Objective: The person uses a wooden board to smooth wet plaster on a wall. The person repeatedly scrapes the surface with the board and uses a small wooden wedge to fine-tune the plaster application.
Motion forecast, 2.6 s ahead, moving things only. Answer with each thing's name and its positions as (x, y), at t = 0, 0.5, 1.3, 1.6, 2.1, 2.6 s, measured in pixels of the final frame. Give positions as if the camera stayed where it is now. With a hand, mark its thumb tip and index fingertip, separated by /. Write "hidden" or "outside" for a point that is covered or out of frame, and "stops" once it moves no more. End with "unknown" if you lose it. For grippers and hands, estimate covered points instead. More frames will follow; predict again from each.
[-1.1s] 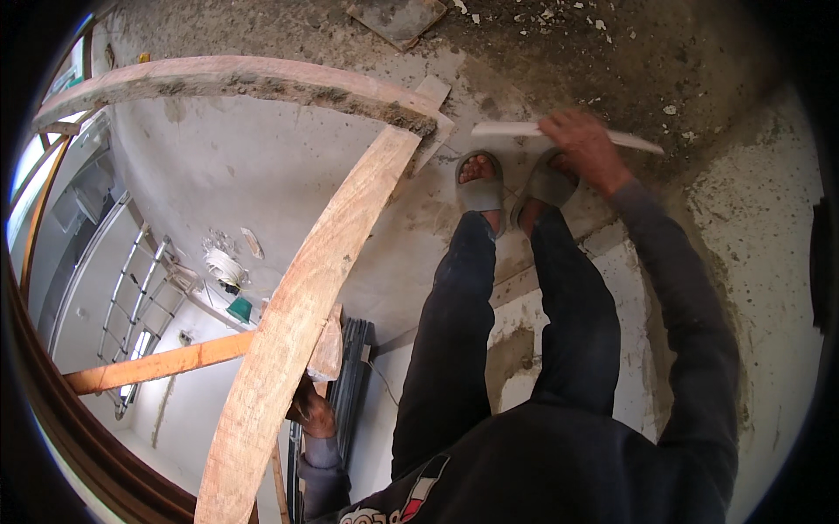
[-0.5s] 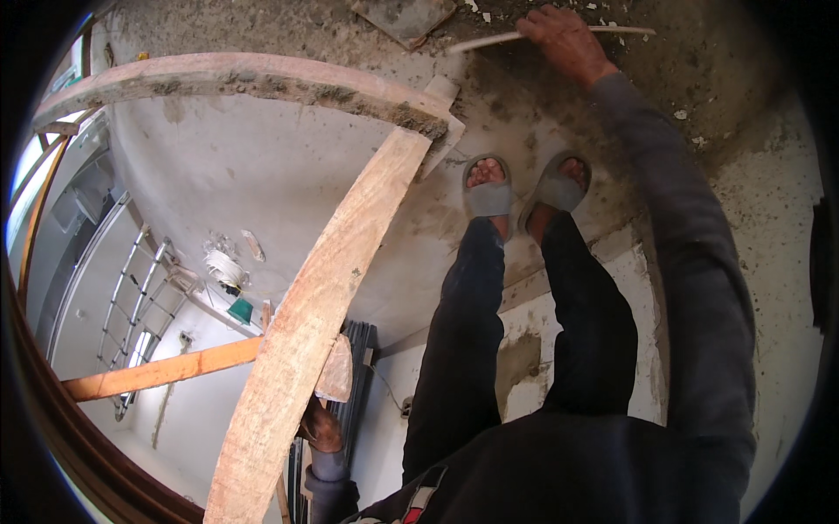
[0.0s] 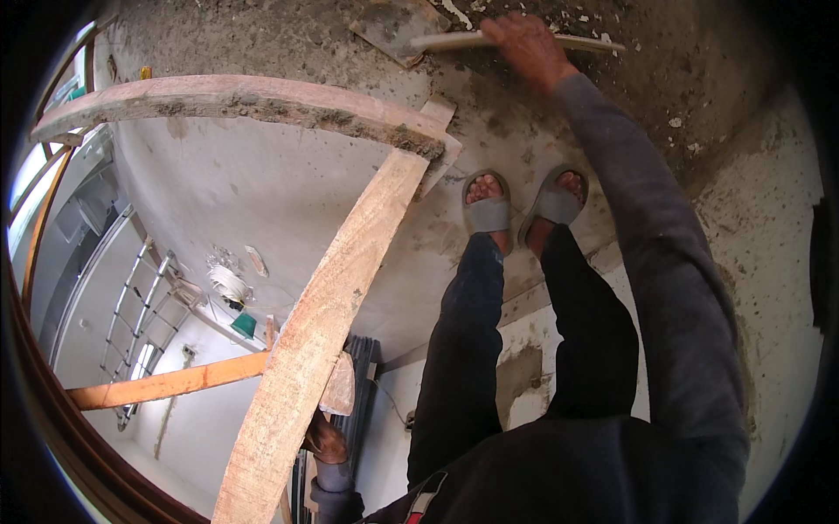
short flat wooden board: (518, 39) (634, 111) (543, 49) (559, 53) (637, 68) (591, 39)
plastering trowel with dark handle: (336, 392) (334, 386) (328, 393) (325, 393) (315, 389) (308, 386)
right hand: (503, 37)/(493, 28) (637, 102)/(647, 90) (543, 39)/(547, 37) (542, 51)/(556, 47) (624, 47)/(632, 52) (591, 33)/(594, 35)

